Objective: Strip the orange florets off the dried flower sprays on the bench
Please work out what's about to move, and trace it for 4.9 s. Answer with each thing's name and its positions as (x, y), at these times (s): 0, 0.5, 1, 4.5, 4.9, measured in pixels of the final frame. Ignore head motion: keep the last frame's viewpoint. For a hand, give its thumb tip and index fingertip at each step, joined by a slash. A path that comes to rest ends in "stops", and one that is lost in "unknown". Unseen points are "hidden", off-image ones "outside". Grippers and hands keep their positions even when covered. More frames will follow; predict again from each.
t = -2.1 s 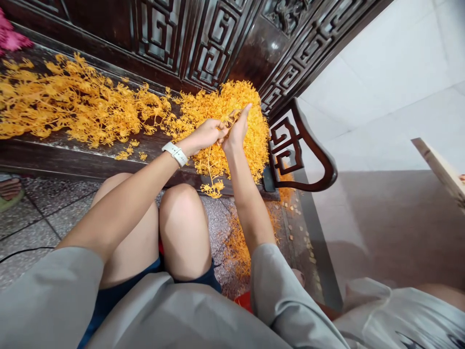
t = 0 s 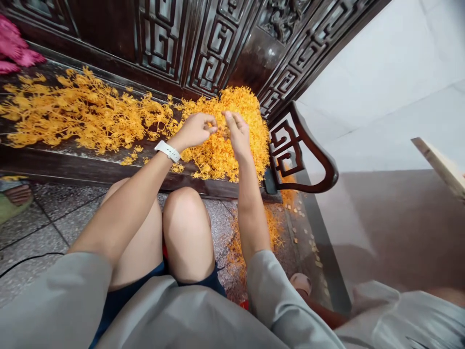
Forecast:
orange branching flower spray: (217, 134) (220, 136) (214, 135) hidden (272, 90)
left hand: (213, 131)/(215, 133) (211, 131)/(213, 135) (208, 128)/(208, 131) (138, 141)/(130, 152) (205, 111)/(208, 105)
right hand: (226, 111)/(218, 121) (232, 136)/(229, 140) (236, 124)/(232, 119) unknown

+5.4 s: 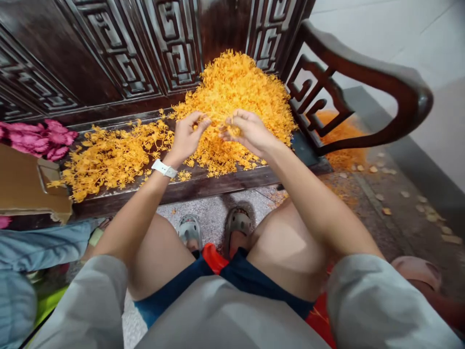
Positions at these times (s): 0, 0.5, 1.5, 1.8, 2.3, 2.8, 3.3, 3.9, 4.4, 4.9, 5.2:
orange branching flower spray: (216, 131) (192, 133) (180, 116) (191, 120) (192, 123) (193, 121) (196, 119) (186, 118) (143, 98) (152, 100) (164, 111)
left hand: (213, 120)/(212, 125) (183, 118)/(180, 128) (170, 107)/(168, 117) (184, 113)/(180, 123) (184, 117)/(180, 127) (185, 116)/(182, 122) (190, 119)/(188, 123) (177, 116)/(178, 119) (146, 98)/(148, 97) (147, 102)/(157, 98) (184, 126)/(180, 121)
right hand: (221, 121)/(227, 125) (204, 146)/(220, 155) (210, 135)/(212, 124) (208, 129)/(209, 124) (218, 110)/(220, 128) (215, 118)/(219, 123) (220, 117)/(222, 104) (186, 107)/(191, 114) (165, 134)/(173, 125) (167, 126)/(166, 129) (182, 99)/(179, 119)

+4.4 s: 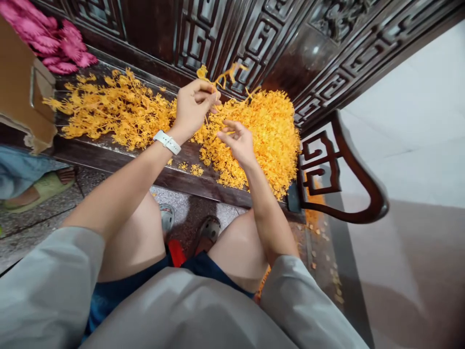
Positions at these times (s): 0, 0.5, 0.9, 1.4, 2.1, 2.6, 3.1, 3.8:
orange branching flower spray: (219, 87) (225, 94) (223, 107) (219, 113) (224, 128) (226, 137) (227, 136) (236, 139)
left hand: (225, 91)/(222, 89) (229, 97)/(230, 95) (230, 130)/(228, 123) (223, 127)/(221, 126) unknown
right hand: (217, 129)/(220, 122) (221, 123)/(211, 121) (250, 111)/(229, 121) (230, 125)/(235, 126) (280, 114)/(266, 114) (254, 123)/(250, 116) unknown

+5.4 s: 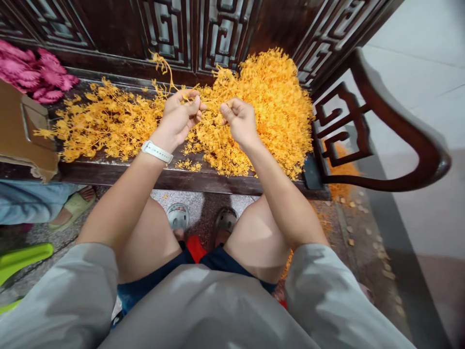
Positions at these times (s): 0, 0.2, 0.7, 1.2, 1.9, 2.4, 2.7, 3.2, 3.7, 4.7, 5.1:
orange branching flower spray: (195, 95) (207, 98) (211, 103) (177, 90) (175, 89) (139, 66) (160, 75) (166, 75) (141, 63) (154, 63) (185, 81)
left hand: (204, 97)/(197, 92) (214, 98)/(206, 96) (217, 99)/(213, 97) (198, 89)/(190, 94) (194, 88)/(185, 89) (173, 89)/(165, 86) (193, 96)/(183, 94) (192, 97)/(183, 93) (177, 82)/(167, 83) (161, 74)/(155, 85) (181, 87)/(181, 92)
right hand: (219, 97)/(221, 113) (233, 85)/(228, 106) (249, 83)/(243, 104) (261, 82)/(257, 84) (231, 86)/(227, 104) (271, 84)/(265, 87) (215, 108)/(213, 102) (251, 77)/(237, 88) (282, 81)/(274, 81) (240, 91)/(240, 101) (207, 106)/(213, 120)

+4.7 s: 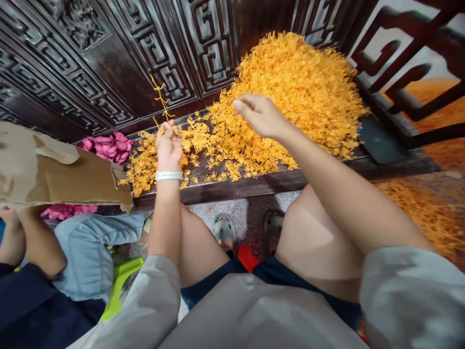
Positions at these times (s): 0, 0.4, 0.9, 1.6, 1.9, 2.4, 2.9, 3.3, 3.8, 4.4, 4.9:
orange branching flower spray: (166, 114) (190, 115) (207, 120) (177, 124) (177, 118) (199, 119) (168, 117) (178, 117) (196, 125) (194, 126) (177, 128)
left hand: (172, 119)/(170, 129) (189, 121)/(189, 124) (216, 127)/(207, 119) (192, 126)/(184, 127) (190, 122)/(187, 122) (206, 125)/(200, 131) (177, 125)/(172, 131) (182, 115)/(184, 126) (213, 127)/(204, 127) (217, 126)/(211, 127) (197, 117)/(193, 122)
right hand: (231, 102)/(237, 108) (208, 127)/(219, 134) (218, 118)/(226, 125) (267, 77)/(275, 85) (240, 107)/(240, 106) (208, 126)/(215, 127) (198, 175)/(205, 173) (213, 125)/(218, 116) (208, 124)/(214, 125) (210, 132)/(216, 136) (203, 133)/(207, 140)

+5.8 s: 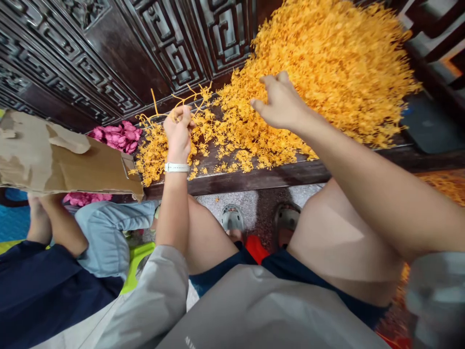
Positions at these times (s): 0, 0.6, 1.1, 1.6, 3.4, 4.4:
orange branching flower spray: (176, 105) (167, 108) (170, 92) (168, 98) hidden hidden
left hand: (189, 103)/(189, 110) (187, 104)/(186, 111) (196, 118)/(196, 118) (198, 119)/(200, 120) (335, 275)/(352, 245) (219, 204)/(216, 203)
right hand: (250, 102)/(257, 87) (226, 171)/(237, 170) (259, 163)/(261, 163) (245, 177)/(253, 174) unknown

